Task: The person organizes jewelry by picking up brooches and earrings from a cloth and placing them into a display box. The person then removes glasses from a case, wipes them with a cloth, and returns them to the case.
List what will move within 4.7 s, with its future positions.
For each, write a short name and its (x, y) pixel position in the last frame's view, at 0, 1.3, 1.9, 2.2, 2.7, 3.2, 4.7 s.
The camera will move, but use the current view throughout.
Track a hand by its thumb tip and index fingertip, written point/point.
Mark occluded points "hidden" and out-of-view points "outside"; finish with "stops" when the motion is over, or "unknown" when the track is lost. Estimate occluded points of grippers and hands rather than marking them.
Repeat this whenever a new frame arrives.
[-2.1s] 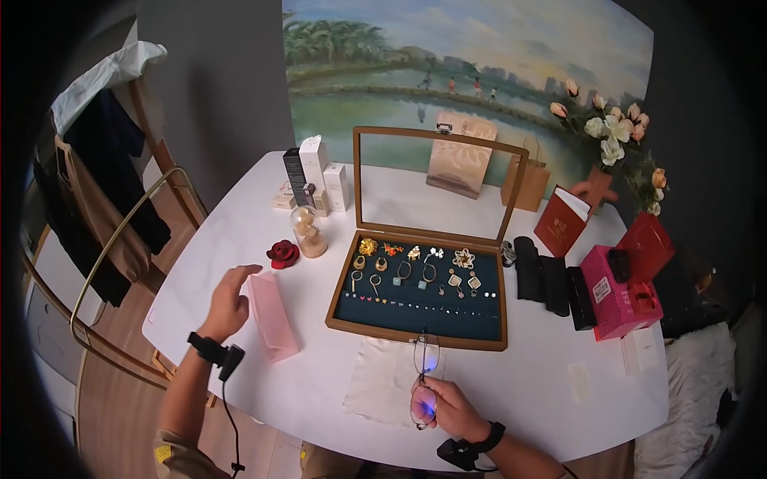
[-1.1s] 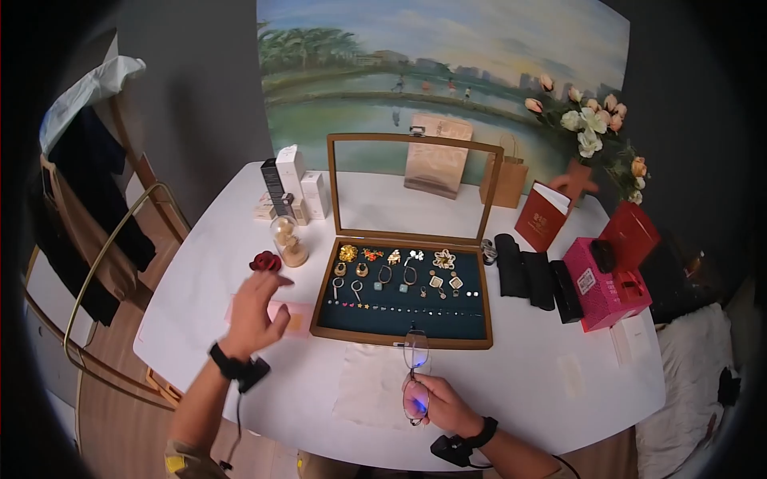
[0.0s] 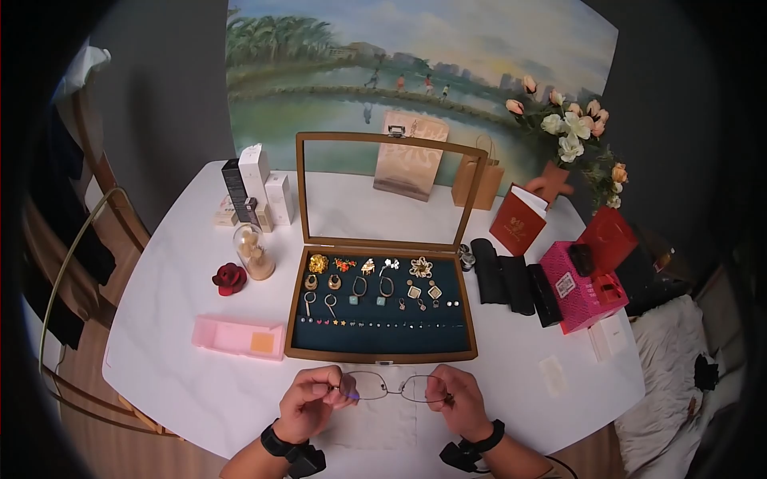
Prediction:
thin-framed eyeglasses: (393, 388) (392, 381) (408, 378) (414, 380) (420, 389) (416, 387) (381, 400)
white cleaning cloth: (375, 417) (374, 425) (410, 402) (403, 396) (399, 412) (396, 414) (388, 439)
left hand: (323, 389)/(328, 401) (353, 403)/(356, 414) (388, 414)/(384, 416) (397, 420)/(388, 422) (397, 429)/(396, 427) (389, 428)/(391, 427) (389, 412)/(391, 409)
right hand: (445, 370)/(427, 394) (390, 418)/(392, 411) (424, 396)/(402, 386) (408, 405)/(391, 391) (401, 417)/(384, 408) (401, 417)/(386, 408) (388, 436)/(378, 438)

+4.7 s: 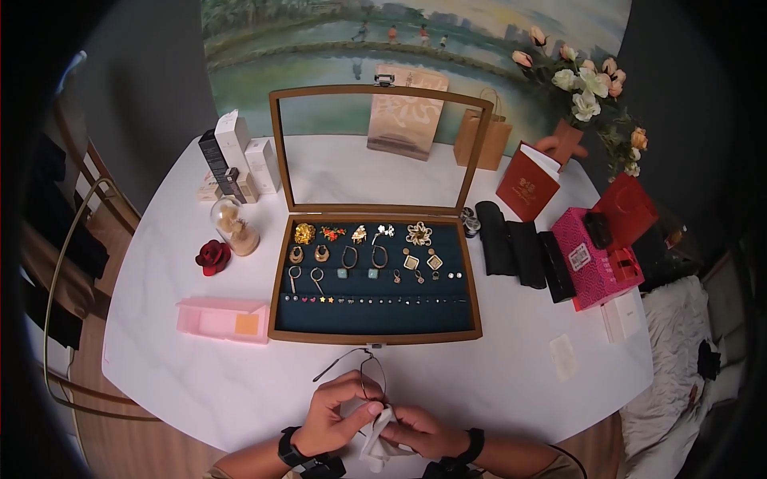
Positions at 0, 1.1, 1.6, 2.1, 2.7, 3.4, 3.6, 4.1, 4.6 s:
thin-framed eyeglasses: (370, 393) (354, 386) (381, 402) (386, 404) (389, 398) (381, 392) stops
white cleaning cloth: (379, 436) (381, 412) (413, 385) (413, 377) (412, 380) (412, 373) (409, 382) (399, 390) (397, 399)
left hand: (380, 407)/(381, 402) (364, 390)/(371, 392) (384, 409)/(391, 409) (388, 413)/(392, 417) (391, 414)/(396, 420) (385, 404)/(389, 412) (383, 402)/(388, 411) (390, 408)/(399, 414) (390, 421)/(395, 421)
right hand: (380, 432)/(369, 432) (381, 412)/(374, 410) (421, 373)/(396, 383) (435, 360)/(399, 358) (414, 381)/(393, 374) (421, 368)/(398, 373) (431, 359)/(397, 370) (402, 389)/(379, 383) (394, 406)/(381, 397)

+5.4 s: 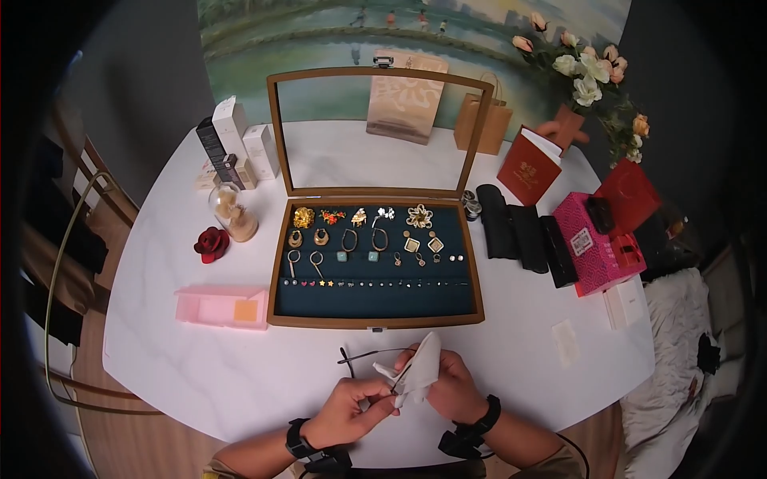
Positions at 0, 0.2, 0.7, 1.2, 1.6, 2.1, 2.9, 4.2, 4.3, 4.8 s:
thin-framed eyeglasses: (393, 386) (389, 386) (392, 386) (379, 380) (388, 389) (394, 391) (382, 385) (393, 388) (392, 389) (384, 386)
white cleaning cloth: (418, 370) (410, 379) (416, 373) (397, 384) (416, 375) (418, 380) (397, 391) (421, 375) (421, 375) (409, 386)
left hand: (392, 403)/(398, 407) (391, 404)/(395, 409) (391, 404)/(400, 407) (387, 405)/(391, 405) (391, 403)/(392, 404) (397, 405)/(394, 408) (389, 401)/(397, 389) (396, 401)/(393, 403) (395, 403)/(393, 403) (385, 400)/(395, 393)
right hand: (415, 367)/(398, 362) (405, 380)/(390, 373) (413, 372)/(398, 367) (391, 396)/(381, 375) (406, 382)/(395, 370) (410, 385)/(397, 371) (394, 403)/(382, 376) (413, 377)/(403, 366) (411, 380)/(402, 369) (402, 388)/(391, 378)

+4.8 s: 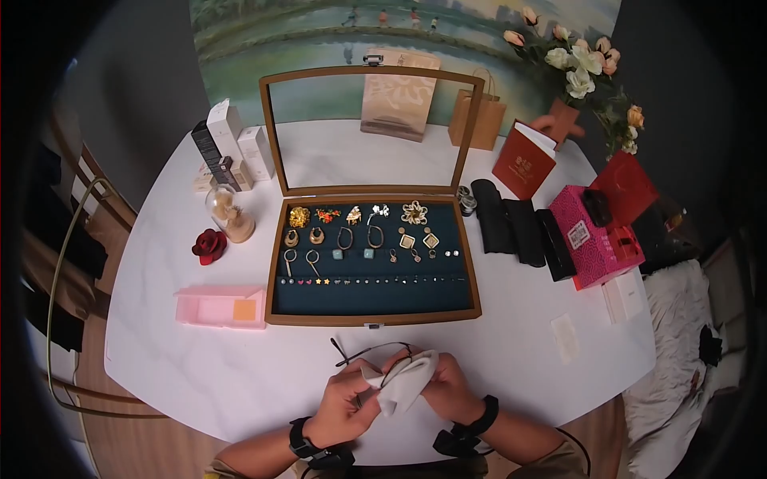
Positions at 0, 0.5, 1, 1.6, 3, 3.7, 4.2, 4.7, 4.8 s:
thin-framed eyeglasses: (381, 382) (387, 385) (380, 380) (358, 372) (384, 381) (393, 394) (402, 371) stops
white cleaning cloth: (405, 382) (415, 367) (409, 379) (408, 353) (377, 370) stops
left hand: (382, 397)/(392, 389) (394, 401)/(393, 403) (392, 402)/(398, 396) (371, 385)/(375, 394) (384, 395)/(384, 392) (396, 407)/(396, 397) (356, 396)/(315, 348) (387, 395)/(372, 343) (390, 392)/(377, 348)
right hand: (399, 384)/(388, 374) (416, 372)/(406, 355) (403, 385)/(390, 378) (407, 366)/(397, 344) (423, 340)/(410, 341) (413, 382)/(419, 385) (440, 332)/(436, 350) (429, 338)/(415, 356) (426, 341)/(412, 355)

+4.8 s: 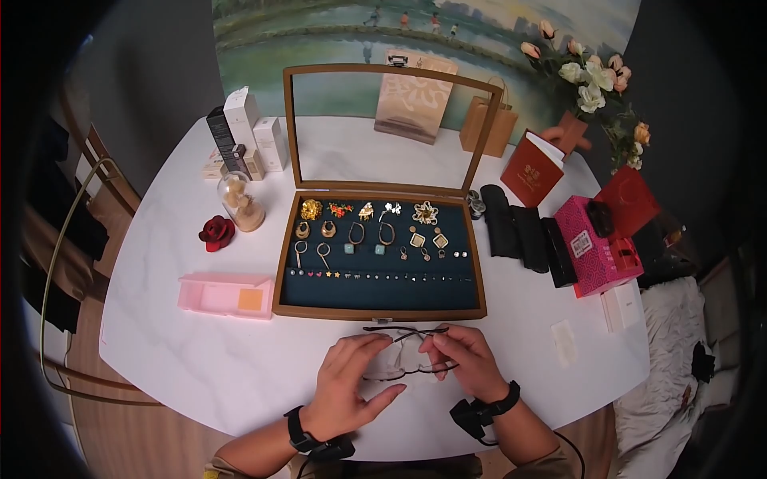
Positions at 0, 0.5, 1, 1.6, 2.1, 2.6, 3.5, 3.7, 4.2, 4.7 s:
thin-framed eyeglasses: (411, 366) (395, 369) (391, 373) (391, 372) (294, 332) (228, 298) stops
left hand: (398, 386)/(389, 341) (394, 382)/(373, 338) (388, 380)/(388, 363) (392, 381)/(389, 364) (290, 344)/(291, 327) (218, 309)/(223, 295) (214, 314)/(219, 295) (213, 313)/(217, 301) (217, 300)/(222, 296) (222, 305)/(226, 293)
right hand: (436, 336)/(420, 350) (419, 352)/(401, 342) (415, 362)/(399, 363) (416, 354)/(400, 360) (419, 337)/(397, 357) stops

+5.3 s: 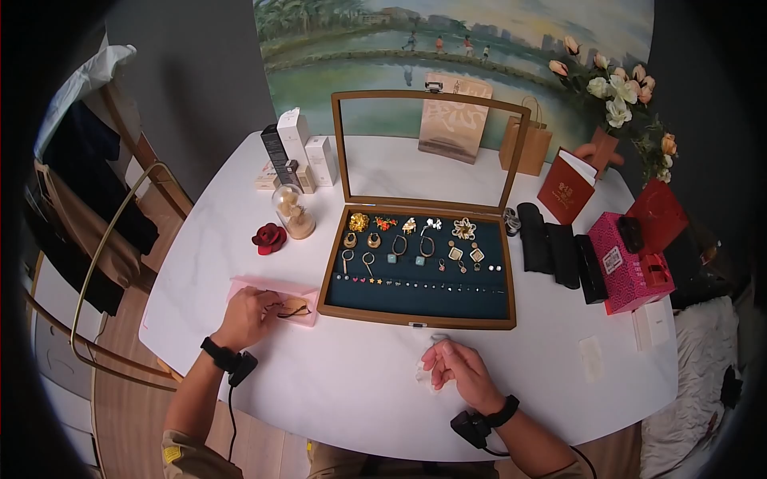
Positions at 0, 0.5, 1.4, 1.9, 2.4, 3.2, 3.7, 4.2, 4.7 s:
pink plastic glasses case: (276, 301) (277, 305) (275, 303) (283, 308) (267, 296) (278, 275) stops
thin-framed eyeglasses: (284, 308) (272, 277) stops
white cleaning cloth: (424, 365) (424, 365) (424, 365) (424, 365) (424, 365) (424, 365) (442, 378) (444, 373) (447, 374)
left hand: (273, 312)/(278, 303) (267, 310)/(265, 274) (297, 352)/(281, 291) (280, 331)/(276, 289) (258, 313)/(267, 280) (293, 295)/(297, 261) (419, 365)/(426, 360) (422, 366)/(434, 362) (426, 366)/(431, 367)
right hand: (444, 344)/(426, 362) (444, 344)/(425, 361) (444, 344)/(424, 360) (442, 344)/(423, 360) (440, 346)/(422, 361) (441, 344)/(422, 360) (468, 327)/(451, 337) (470, 319)/(468, 342) (468, 322)/(466, 345)

